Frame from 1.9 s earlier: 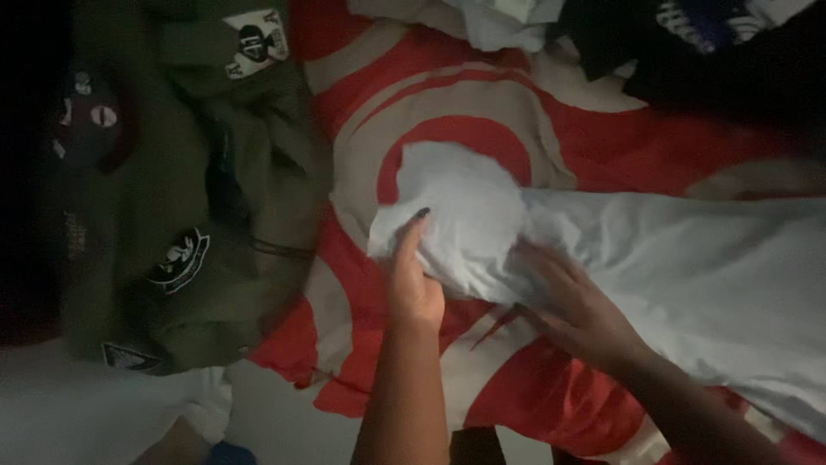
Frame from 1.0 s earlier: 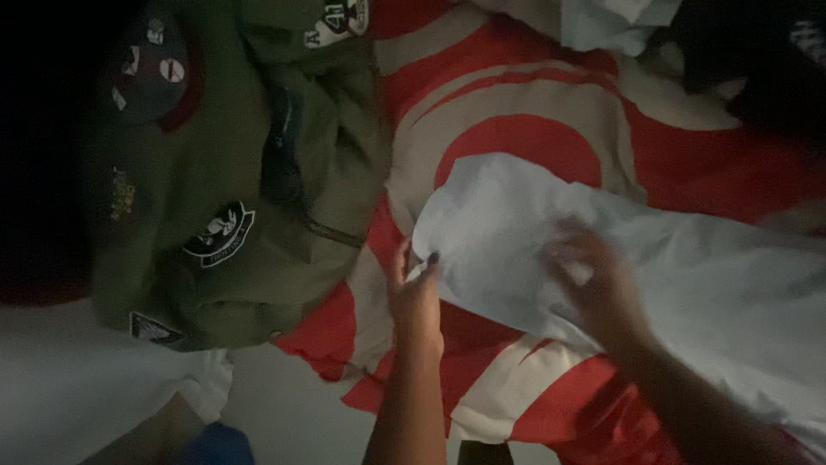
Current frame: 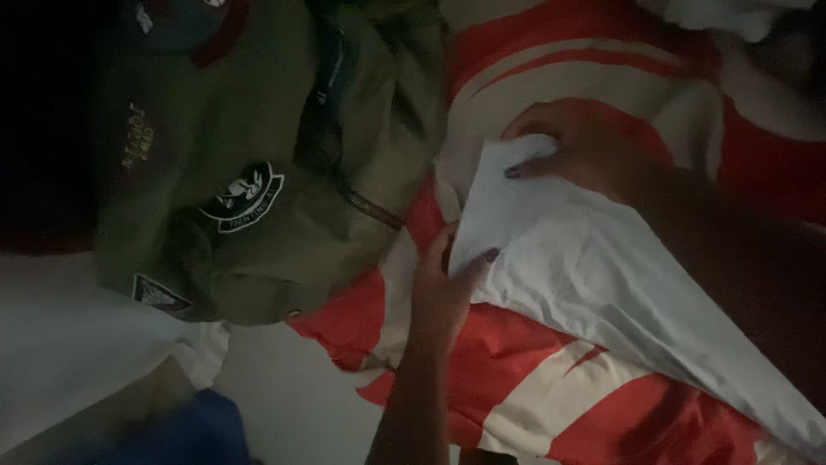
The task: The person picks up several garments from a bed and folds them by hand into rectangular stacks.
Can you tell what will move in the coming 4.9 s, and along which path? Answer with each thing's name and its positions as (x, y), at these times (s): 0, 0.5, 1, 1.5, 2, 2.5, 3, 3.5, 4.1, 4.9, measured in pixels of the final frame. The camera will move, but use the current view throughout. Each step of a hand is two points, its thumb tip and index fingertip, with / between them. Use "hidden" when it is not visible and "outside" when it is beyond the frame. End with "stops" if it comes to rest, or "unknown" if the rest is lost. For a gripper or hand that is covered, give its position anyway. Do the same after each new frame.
light gray pants: (658, 304) (782, 371) (782, 371) (782, 371) (782, 371) (782, 371) (779, 354) (803, 378) (820, 383) (825, 383)
left hand: (487, 252)/(466, 227) (488, 259)/(478, 213) (596, 261)/(569, 194) (779, 330)/(777, 275) outside outside outside outside outside outside
right hand: (517, 176)/(512, 144) (585, 201)/(625, 150) (783, 361)/outside (776, 310)/(813, 262) outside outside outside outside outside outside

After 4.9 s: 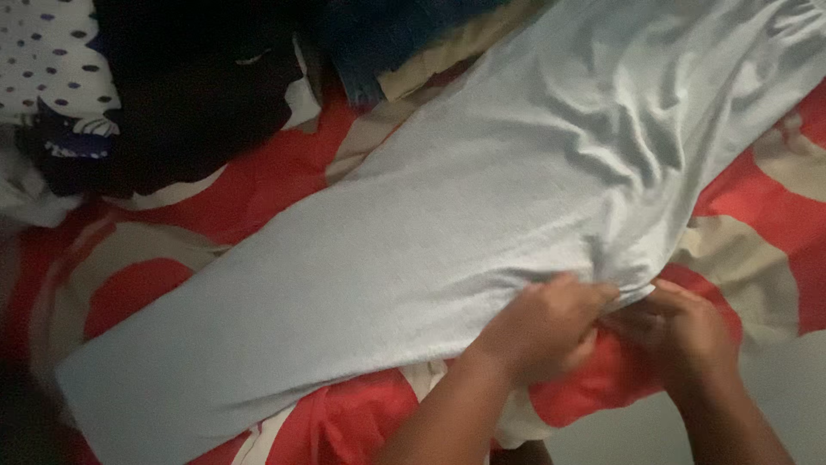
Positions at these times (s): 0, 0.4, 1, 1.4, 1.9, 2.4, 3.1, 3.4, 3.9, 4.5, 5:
light gray pants: (471, 207) (475, 192) (475, 192) (475, 192) (485, 155) (520, 167) (503, 204) (498, 193) (586, 178) (606, 183) (583, 188)
left hand: (590, 332)/(613, 291) (591, 322)/(613, 262) (561, 238)/(508, 124) (630, 204)/(595, 39) (667, 168)/(646, 14) (763, 211)/(739, 71) (787, 188)/(796, 76) outside outside outside outside
right hand: (657, 286)/(619, 282) (689, 268)/(703, 259) (743, 71)/(801, 7) (601, 85)/(588, 35) outside (801, 74)/outside outside outside outside outside outside

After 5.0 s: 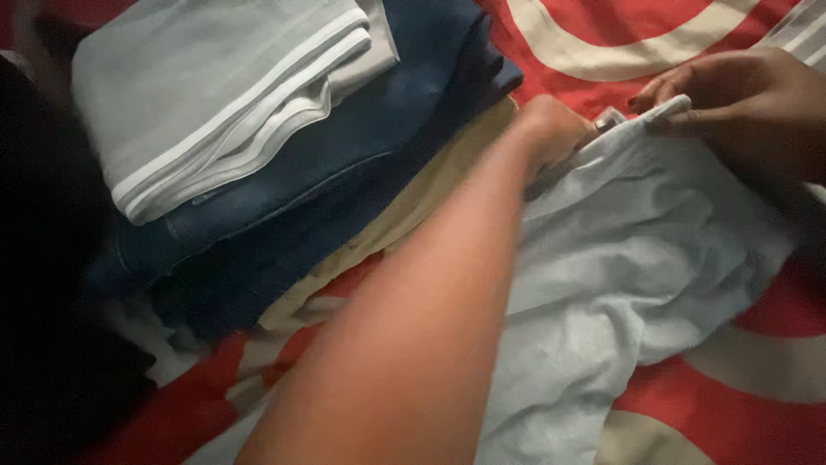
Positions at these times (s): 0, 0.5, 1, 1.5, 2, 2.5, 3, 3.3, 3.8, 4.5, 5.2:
light gray pants: (542, 329) (529, 325) (532, 333) (528, 321) (528, 321) (528, 321) (528, 321) outside outside outside (368, 464)
left hand: (607, 135)/(580, 140) (569, 174)/(547, 149) (481, 213)/(493, 176) (477, 370)/(427, 308) (375, 448)/(332, 407) outside outside outside outside outside outside
right hand: (658, 127)/(658, 127) (611, 104)/(623, 96) (654, 82)/(680, 66) (598, 257)/(627, 196) (399, 446)/(387, 378) (384, 438)/(394, 376) outside outside outside (381, 445)/(384, 431) (398, 430)/(423, 391)

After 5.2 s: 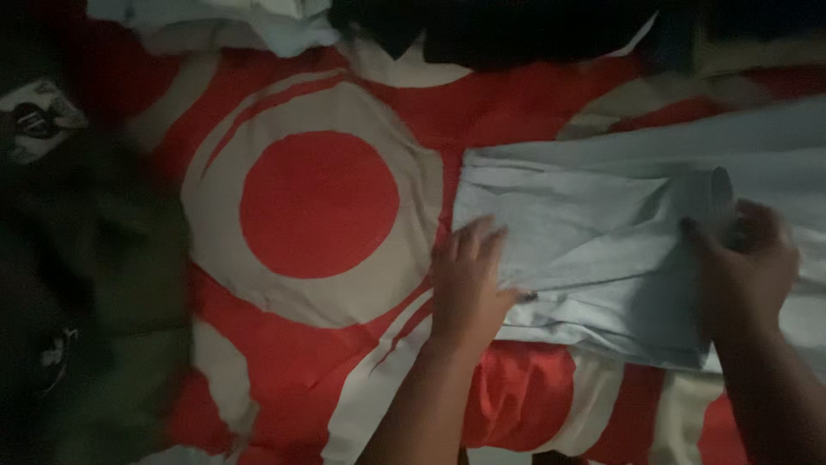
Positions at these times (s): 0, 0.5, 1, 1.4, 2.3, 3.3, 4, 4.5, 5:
light gray pants: (678, 232) (657, 233) (644, 234) (603, 271) (555, 253) (567, 244) stops
left hand: (528, 293)/(504, 224) (478, 330)/(484, 300) (485, 324)/(489, 287) (497, 322)/(469, 294) (468, 322)/(452, 318) (444, 310)/(453, 304) (468, 335)/(476, 324) (457, 323)/(470, 318) (449, 322)/(463, 325)
right hand: (688, 228)/(737, 208) (568, 344)/(573, 283) (582, 324)/(574, 320) (487, 203)/(485, 171) (464, 137)/(473, 134) (475, 150)/(465, 143) (466, 155)/(471, 150) (463, 163)/(468, 156) (466, 146)/(472, 135)

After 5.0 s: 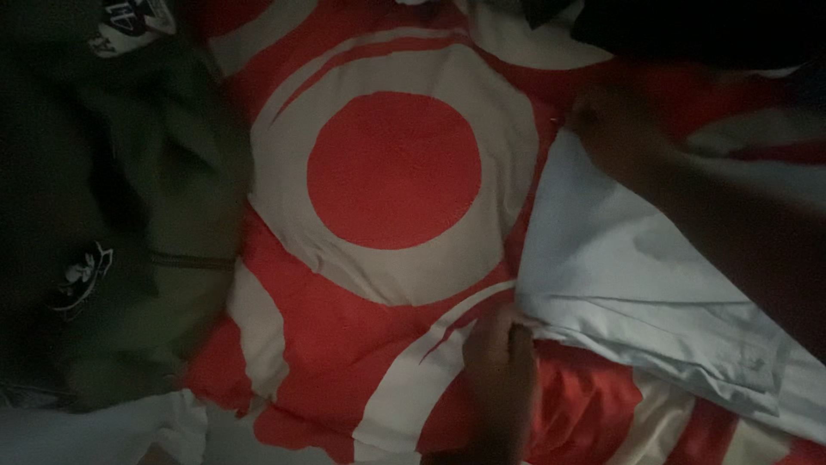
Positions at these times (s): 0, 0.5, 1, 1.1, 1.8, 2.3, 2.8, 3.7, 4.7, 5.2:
light gray pants: (665, 271) (692, 279) (700, 281) (696, 275) (688, 279) (687, 279) (710, 281) (730, 280) outside outside
left hand: (519, 322)/(532, 329) (519, 317)/(524, 314) (527, 330)/(528, 310) (538, 322)/(528, 288) (531, 301)/(536, 297) (533, 331)/(533, 332) (531, 344)/(534, 341) (511, 341)/(514, 341) (555, 322)/(558, 309) (659, 185)/(687, 148)
right hand: (566, 140)/(573, 130) (574, 182)/(587, 162) (577, 149)/(586, 152) (583, 150)/(587, 154) (594, 134)/(591, 138) (594, 120)/(594, 130) (577, 141)/(592, 135) (571, 122)/(576, 120) (665, 365)/(663, 349) (772, 248)/outside

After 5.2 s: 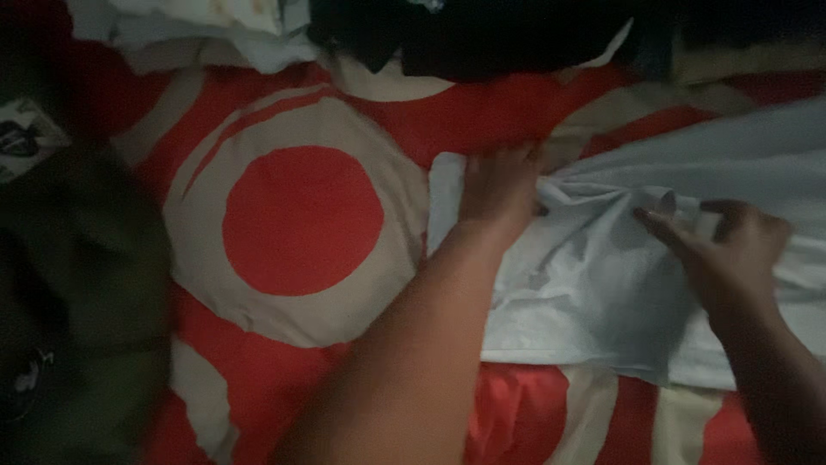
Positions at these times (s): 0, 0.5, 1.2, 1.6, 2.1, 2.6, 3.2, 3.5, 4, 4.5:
light gray pants: (665, 265) (710, 249) (716, 242) (723, 243) (725, 244) (692, 250) (692, 250) (692, 250) (692, 250) (619, 235)
left hand: (533, 192)/(545, 156) (531, 158)/(518, 156) (583, 228)/(579, 171) (609, 372)/(635, 289) (604, 306)/(598, 221) (608, 353)/(591, 212) (542, 273)/(495, 179) (575, 264)/(557, 176) (503, 313)/(455, 231) (466, 326)/(476, 327)
right hand: (648, 224)/(726, 213) (720, 173)/(748, 160) (711, 280)/(740, 276) (658, 334)/(675, 337) (647, 341)/(669, 331) (707, 332)/(722, 334) (671, 199)/(740, 144) (533, 243)/(552, 187) (670, 262)/(744, 226) (534, 315)/(543, 256)

